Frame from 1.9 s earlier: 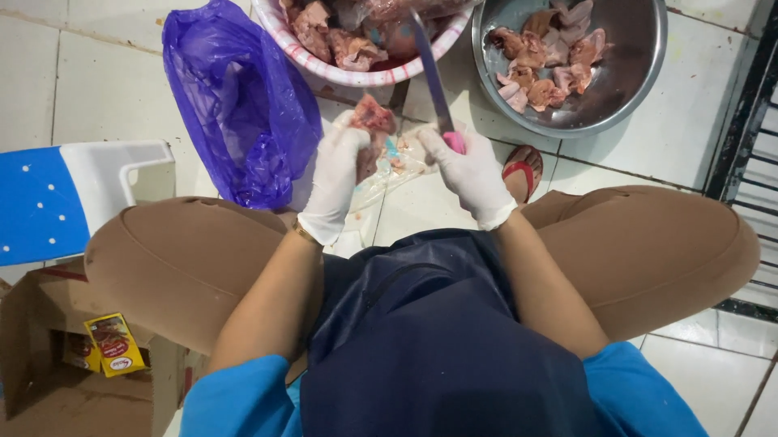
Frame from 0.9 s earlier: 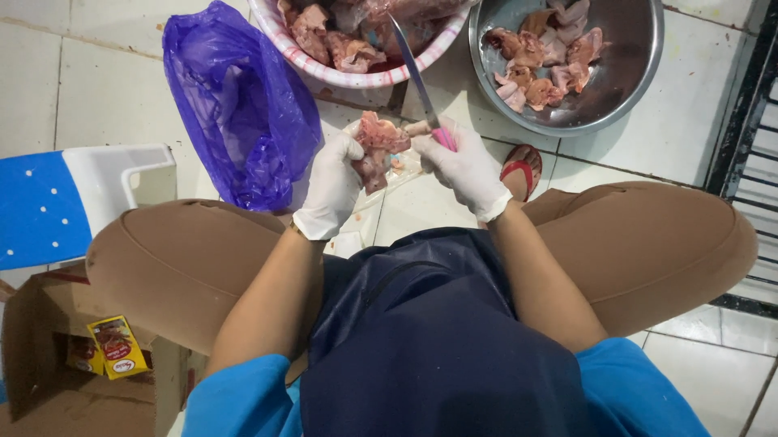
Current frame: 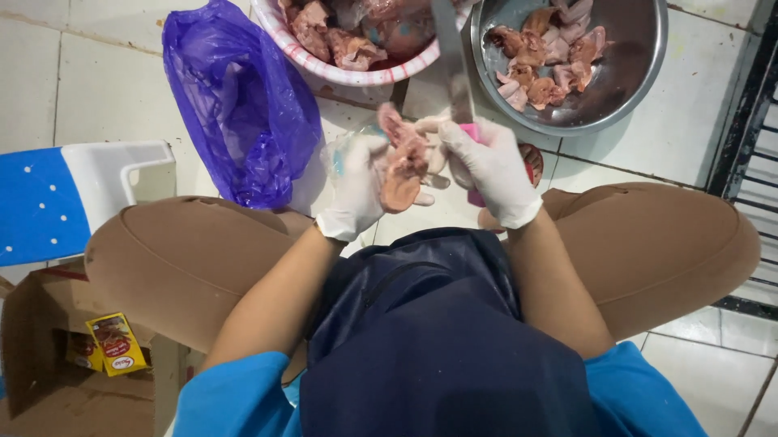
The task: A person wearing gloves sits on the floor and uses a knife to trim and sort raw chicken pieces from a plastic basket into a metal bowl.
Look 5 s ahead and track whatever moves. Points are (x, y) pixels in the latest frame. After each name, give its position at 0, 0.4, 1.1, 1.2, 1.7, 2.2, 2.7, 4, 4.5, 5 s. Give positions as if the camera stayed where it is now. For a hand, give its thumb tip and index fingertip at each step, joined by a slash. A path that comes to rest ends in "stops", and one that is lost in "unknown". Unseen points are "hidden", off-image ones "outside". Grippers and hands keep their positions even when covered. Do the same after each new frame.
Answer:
knife with pink handle: (461, 100) (394, 127) (421, 119) (419, 125) (575, 83) (446, 110) (444, 109) (438, 106) (440, 101) (456, 83)
ragged raw chicken piece: (402, 160) (396, 153) (399, 143) (401, 147) (549, 83) (549, 89) stops
plump raw chicken piece with skin: hidden hidden hidden hidden hidden outside outside outside outside (432, 64)
left hand: (387, 133)/(432, 129) (393, 136)/(406, 122) (410, 193)/(411, 174) (417, 199)/(428, 166) (404, 159)/(392, 132) (386, 112)/(376, 102) (365, 60)/(347, 46) (375, 51)/(345, 41) outside (456, 41)/(439, 46)
right hand: (437, 121)/(428, 136) (431, 146)/(411, 115) (390, 166)/(404, 124) (400, 171)/(414, 159) (529, 83)/(572, 55) (429, 130)/(443, 107) (440, 133)/(455, 117) (440, 123)/(448, 117) (442, 121)/(454, 111) (428, 98)/(433, 97)

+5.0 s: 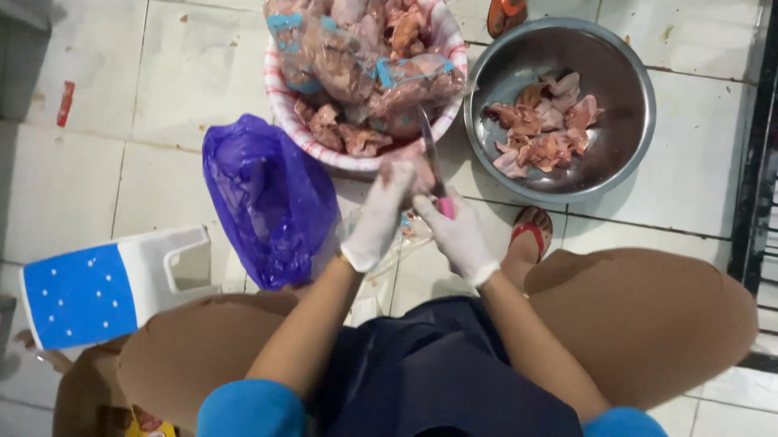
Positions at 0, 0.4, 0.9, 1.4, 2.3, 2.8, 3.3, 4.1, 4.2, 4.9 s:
knife with pink handle: (436, 176) (415, 213) (408, 237) (382, 241) (407, 244) (412, 234) (440, 213) (422, 213) (419, 216) (423, 203)
plump raw chicken piece with skin: (408, 170) (376, 232) (367, 244) (363, 224) (371, 230) (368, 228) (405, 246) (399, 256) (398, 262) (387, 235)
left hand: (424, 154)/(417, 149) (379, 248)/(342, 211) (376, 255)/(373, 223) (363, 234)/(352, 204) (352, 229)/(361, 211) (343, 226)/(357, 206) (389, 261)/(376, 216) (432, 292)/(412, 233) (420, 269)/(415, 231) (380, 252)/(366, 203)
right hand: (411, 192)/(418, 188) (383, 247)/(403, 254) (417, 231)/(407, 279) (393, 246)/(391, 269) (420, 241)/(416, 298) (428, 232)/(431, 283) (414, 237)/(424, 243) (394, 248)/(405, 225) (383, 246)/(398, 214) (415, 236)/(416, 219)

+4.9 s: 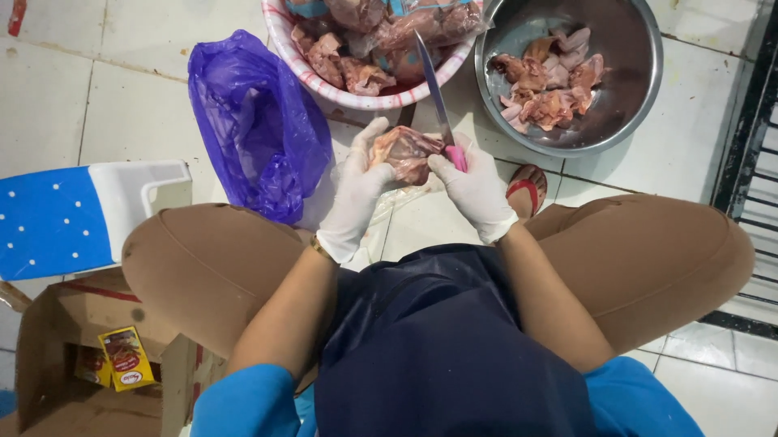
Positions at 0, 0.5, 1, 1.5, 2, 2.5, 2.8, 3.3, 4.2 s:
knife with pink handle: (444, 124) (423, 131) (397, 169) (406, 146) (406, 125) (404, 149) (408, 141) (407, 143) (423, 138)
plump raw chicken piece with skin: (405, 154) (383, 146) (405, 176) (409, 177) (410, 168) (400, 179) (407, 175) (409, 175) (388, 181)
left hand: (395, 173)/(383, 120) (402, 137)/(400, 136) (421, 185)/(424, 181) (411, 166)/(394, 183) (414, 165)/(409, 155) (412, 169)/(396, 190) (423, 163)/(400, 181) (423, 170)/(411, 189) (392, 159)/(393, 150)
right hand: (432, 159)/(434, 142) (407, 167)/(410, 159) (413, 188)/(415, 139) (420, 164)/(426, 140) (415, 145)/(414, 129) (412, 163)/(414, 138) (413, 157)/(418, 135) (412, 152)/(415, 138) (431, 141)/(419, 148)

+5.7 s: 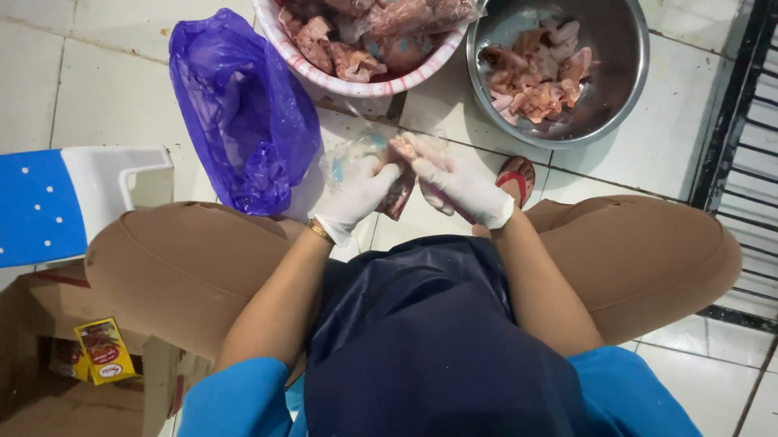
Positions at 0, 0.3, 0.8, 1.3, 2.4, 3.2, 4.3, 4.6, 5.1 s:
knife with pink handle: (387, 141) (391, 143) (394, 144) (397, 145) (412, 127) (433, 124) (425, 131) (427, 133) (435, 136)
plump raw chicken piece with skin: (397, 178) (396, 182) (396, 180) (385, 161) (372, 149) (403, 161) (411, 180) stops
left hand: (402, 162)/(390, 177) (401, 166)/(402, 178) (403, 173)/(415, 174) (403, 150)/(387, 152) (367, 142)/(367, 141) (393, 162)/(401, 131) (399, 165)/(403, 118) (393, 170)/(416, 139) (391, 172)/(412, 145)
right hand: (404, 157)/(390, 137) (403, 160)/(401, 138) (443, 123)/(450, 94) (406, 151)/(399, 174) (423, 137)/(416, 125) (418, 139)/(417, 138) (396, 151)/(416, 168) (408, 155)/(418, 156) (407, 140)/(429, 162)

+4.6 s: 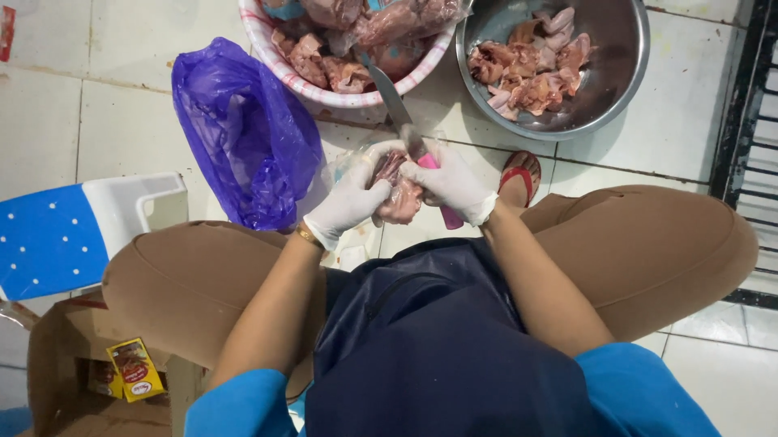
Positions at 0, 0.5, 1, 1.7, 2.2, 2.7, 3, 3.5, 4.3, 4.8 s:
knife with pink handle: (413, 140) (419, 142) (423, 142) (433, 149) (430, 152) (434, 154) (445, 144) (429, 150) (465, 121) (465, 125)
plump raw chicken piece with skin: (397, 188) (398, 187) (404, 184) (414, 186) (408, 187) (397, 176) (410, 171) (407, 166) (440, 134) (439, 139)
small dark red chicken scrap: hidden hidden (394, 167) (398, 167) (390, 161) (345, 142) (344, 143) (342, 131) (374, 155) (371, 164)
left hand: (384, 179)/(404, 146) (382, 180)/(401, 152) (396, 175)/(405, 154) (401, 176)/(401, 168) (386, 162)/(386, 159) (353, 134)/(368, 145) (346, 138)/(360, 153) (347, 129)/(353, 145) (382, 163)/(378, 162) (377, 172)/(369, 175)
right hand: (396, 163)/(406, 163) (391, 149)/(415, 168) (399, 153)/(419, 168) (395, 152)/(400, 164) (401, 168)/(409, 178) (416, 171)/(423, 177) (428, 154)/(435, 162) (397, 152)/(402, 160) (424, 141)/(442, 135) (420, 144)/(436, 136)

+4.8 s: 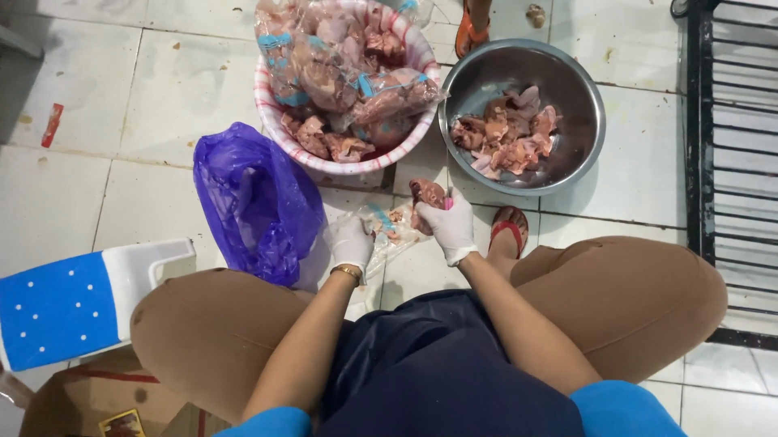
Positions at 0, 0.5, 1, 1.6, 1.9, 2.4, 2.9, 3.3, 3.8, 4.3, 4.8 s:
knife with pink handle: (449, 188) (446, 189) (386, 194) (385, 226) (381, 224) (381, 223) (381, 221) (379, 216) (378, 216) (390, 212) (374, 216)
plump raw chicken piece with skin: (427, 202) (423, 202) (389, 222) (378, 239) (378, 243) (376, 239) (378, 244) (377, 242) (377, 242) (366, 227) (370, 235)
left hand: (373, 232)/(365, 236) (383, 227)/(386, 232) (388, 211)/(389, 205) (385, 246)/(377, 229) (386, 240)/(387, 222) (383, 223)/(386, 216) (385, 230)/(386, 224) (377, 221)/(377, 218) (379, 219)/(377, 221) (367, 223)/(363, 215) (377, 227)/(370, 222)
right hand: (410, 206)/(424, 198) (409, 204)/(423, 195) (390, 204)/(402, 221) (403, 235)/(390, 206) (391, 234)/(384, 205) (392, 227)/(383, 200) (391, 232)/(388, 204) (392, 230)/(388, 205) (388, 228)/(388, 209) (396, 219)/(387, 217) (395, 227)/(391, 229)

